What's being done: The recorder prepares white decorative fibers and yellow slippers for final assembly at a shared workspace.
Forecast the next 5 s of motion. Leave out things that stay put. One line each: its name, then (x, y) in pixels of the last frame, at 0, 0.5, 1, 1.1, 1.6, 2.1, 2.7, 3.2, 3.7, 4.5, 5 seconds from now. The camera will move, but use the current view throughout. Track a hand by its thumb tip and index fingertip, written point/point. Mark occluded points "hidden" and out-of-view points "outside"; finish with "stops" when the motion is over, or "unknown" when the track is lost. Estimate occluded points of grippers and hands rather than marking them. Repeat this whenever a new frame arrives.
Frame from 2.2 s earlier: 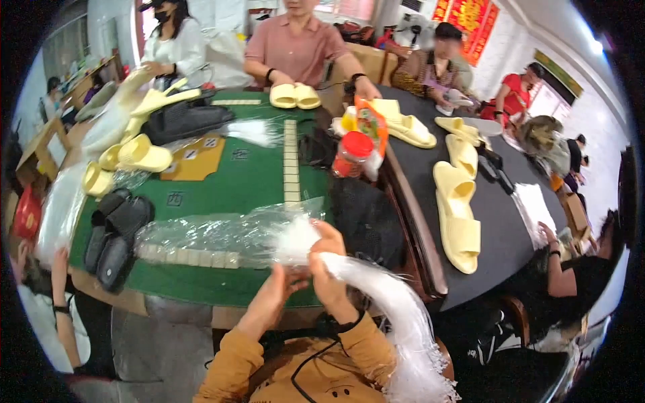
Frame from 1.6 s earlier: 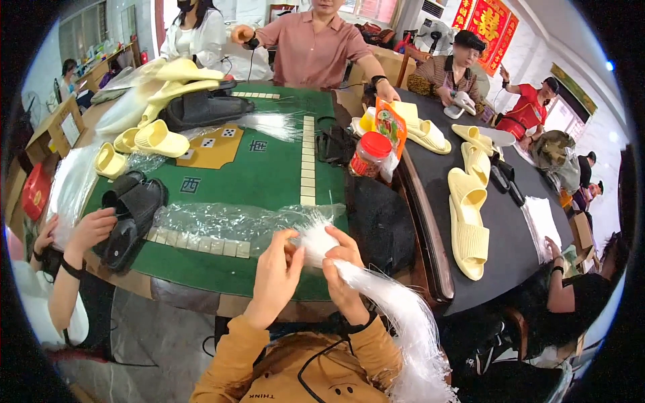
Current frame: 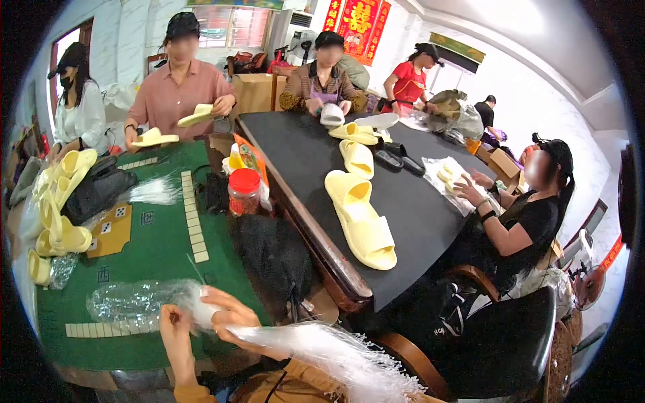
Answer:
thick bundle of white plastic fibers: (307, 346) (299, 327) (300, 332) (300, 332) (300, 341) (306, 326) (287, 307) (299, 311) (307, 310) (314, 294) (311, 297)
clear plastic sleeve bag: (141, 304) (142, 292) (136, 307) (134, 306) (134, 311) (125, 311) (153, 280) (136, 292) (142, 318) (152, 313) (156, 324)
left hand: (188, 314)/(182, 315) (189, 309)/(185, 305) (193, 299)/(166, 284) (185, 288)/(156, 269) (191, 264)/(193, 266) (194, 282)/(194, 276) (224, 306)/(221, 281) (200, 320)/(195, 290) (206, 329)/(188, 297) (197, 322)/(194, 319) (214, 330)/(213, 308)
right hand: (216, 320)/(212, 313) (226, 307)/(226, 302) (220, 316)/(220, 310) (220, 314)/(220, 310) (216, 328)/(213, 322) (213, 316)/(207, 293) (224, 285)/(228, 259) (222, 274)/(225, 249) (213, 307)/(210, 290) (248, 289)/(246, 284) (239, 293)/(237, 287)

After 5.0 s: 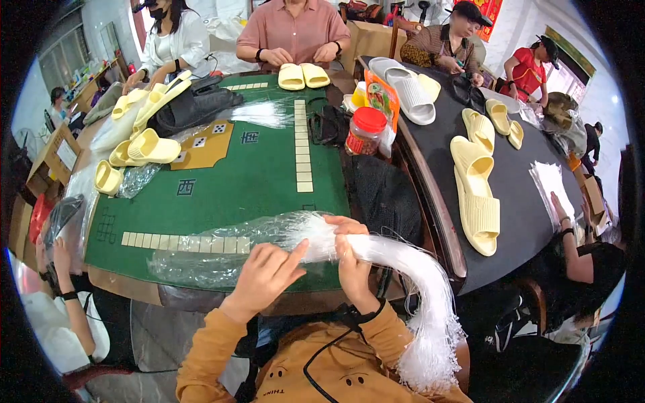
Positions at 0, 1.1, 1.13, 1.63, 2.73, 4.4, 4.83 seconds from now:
thick bundle of white plastic fibers: (411, 262) (410, 270) (413, 270) (415, 250) (364, 219) (270, 199) (238, 226)
clear plastic sleeve bag: (232, 252) (234, 246) (235, 244) (231, 245) (202, 266) (175, 235) (200, 237)
left hand: (295, 271)/(305, 247) (308, 249)/(318, 214) (310, 251)/(321, 215) (318, 264)/(324, 212) (288, 218)/(287, 191) (250, 198)/(257, 175) (286, 228)/(300, 208)
right hand: (338, 238)/(339, 230) (328, 236)/(330, 225) (327, 236)/(329, 225) (332, 227)/(328, 220) (296, 228)/(309, 203) (302, 253)/(306, 200) (301, 244)/(302, 238)

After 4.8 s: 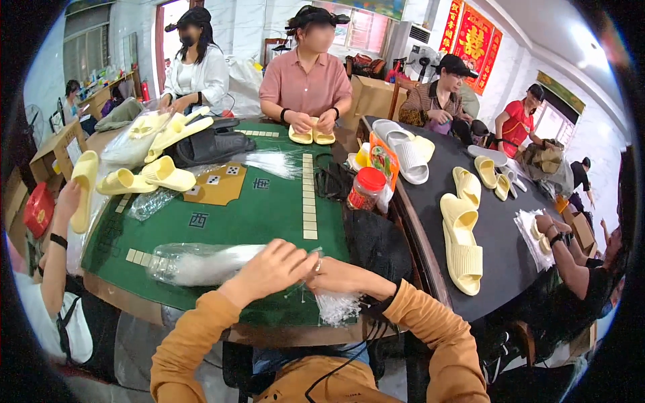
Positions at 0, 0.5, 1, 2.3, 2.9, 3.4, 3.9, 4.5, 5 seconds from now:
thick bundle of white plastic fibers: (252, 260) (245, 246) (249, 255) (258, 251) (258, 257) (254, 252) (249, 253) (251, 252) (257, 252)
clear plastic sleeve bag: (217, 265) (213, 257) (224, 264) (247, 259) (245, 264) (241, 261) (235, 262) (238, 261) (246, 262)
left hand: (296, 265)/(311, 249) (300, 251)/(315, 234) (336, 293)/(364, 276) (306, 310)/(300, 290) (299, 266)/(300, 256) (286, 259)/(287, 254) (283, 260)/(280, 254) (297, 264)/(297, 257) (303, 263)/(301, 258)
right hand: (307, 281)/(307, 277) (327, 285)/(328, 246) (342, 296)/(334, 279) (325, 278)/(331, 256) (337, 286)/(338, 262) (331, 277)/(331, 262) (324, 270)/(323, 255) (336, 270)/(332, 258) (334, 272)/(329, 256)

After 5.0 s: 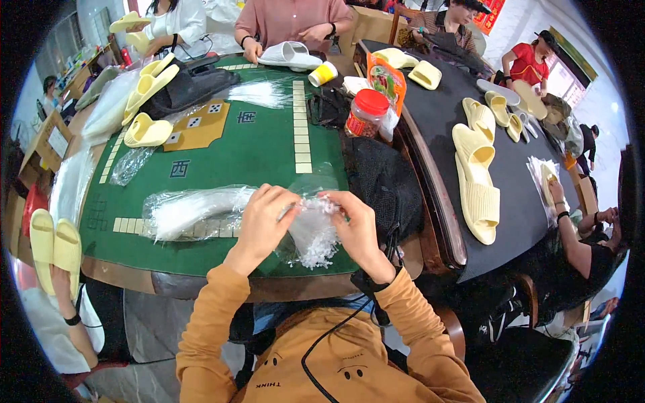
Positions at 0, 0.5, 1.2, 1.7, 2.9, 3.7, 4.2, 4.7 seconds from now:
thick bundle of white plastic fibers: (240, 198) (241, 196) (247, 200) (256, 200) (235, 195) (226, 201) (190, 108) (264, 86)
clear plastic sleeve bag: (227, 212) (225, 211) (237, 212) (240, 212) (217, 207) (206, 211) (199, 132) (280, 107)
left hand: (296, 205)/(294, 200) (283, 201)/(281, 194) (312, 261)/(305, 237) (266, 233)/(264, 202) (282, 206)/(286, 168) (243, 216)/(249, 186) (203, 105)/(206, 105) (266, 80)/(269, 81)
right hand: (334, 213)/(326, 195) (316, 211)/(316, 190) (327, 245)/(318, 227) (366, 222)/(362, 208) (332, 215)/(335, 194) (286, 218)/(274, 188) (281, 106)/(283, 71) (284, 81)/(294, 49)

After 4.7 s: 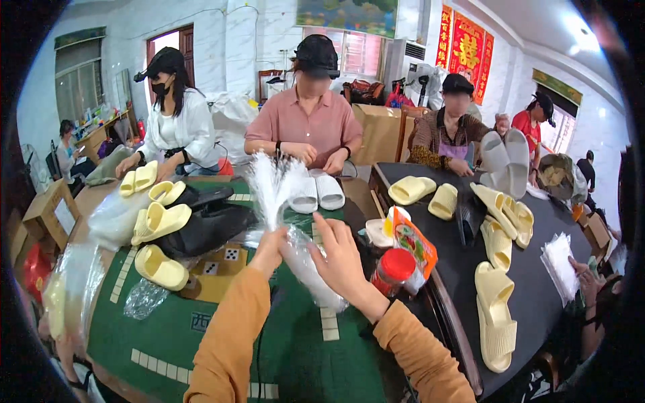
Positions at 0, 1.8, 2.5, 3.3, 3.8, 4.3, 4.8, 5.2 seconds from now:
thick bundle of white plastic fibers: (282, 232) (217, 222) (212, 228) (196, 240) (189, 249) (199, 246) (265, 210) (277, 223)
clear plastic sleeve bag: (300, 257) (225, 255) (221, 259) (210, 270) (204, 276) (212, 278) (240, 236) (261, 236)
thinner white fiber bundle in clear wrapper: (247, 239) (247, 239) (247, 239) (248, 243) (236, 253) (242, 260) (238, 287) (242, 298)
left hand: (284, 227)/(287, 226) (225, 217)/(227, 212) (216, 226)/(218, 226) (194, 237)/(199, 239) (184, 241)/(190, 244) (200, 240)/(206, 242) (268, 221)/(272, 218) (283, 231)/(290, 193)
right hand: (308, 250)/(318, 214) (281, 127)/(281, 124) (293, 191)/(292, 192) (250, 255)/(251, 244) (266, 213)/(263, 207) (250, 265)/(261, 251) (263, 305)/(260, 301) (257, 311)/(256, 303)

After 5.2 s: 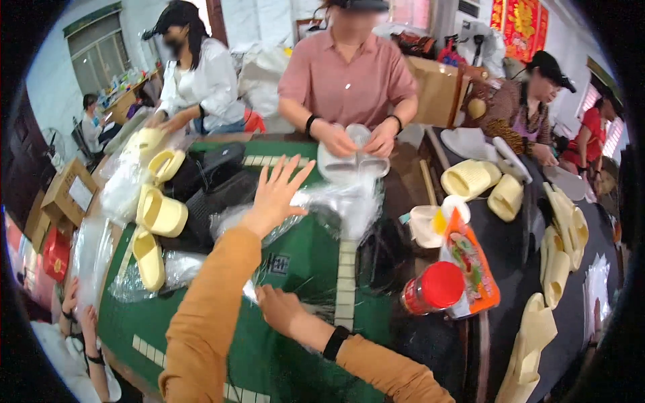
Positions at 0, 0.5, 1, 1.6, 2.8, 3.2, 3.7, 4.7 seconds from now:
thinner white fiber bundle in clear wrapper: (247, 289) (240, 267) (254, 321) (261, 319) (263, 290) (269, 295) (302, 357) (265, 348)
black slipper: (207, 224) (207, 224) (196, 235) (208, 190) (232, 207) stops
left hand: (303, 209)/(312, 163) (196, 261)/(202, 237) (218, 247)/(221, 227) (182, 208)/(176, 191) (202, 324)/(198, 296) (177, 317)/(173, 290) (275, 352)/(248, 299) (249, 336)/(247, 323)
right hand: (265, 303)/(264, 294) (272, 287)/(271, 278) (306, 326)/(291, 316) (305, 326)/(292, 315) (308, 327)/(303, 311) (339, 328)/(338, 307) (363, 380)/(361, 361) (281, 367)/(290, 328)

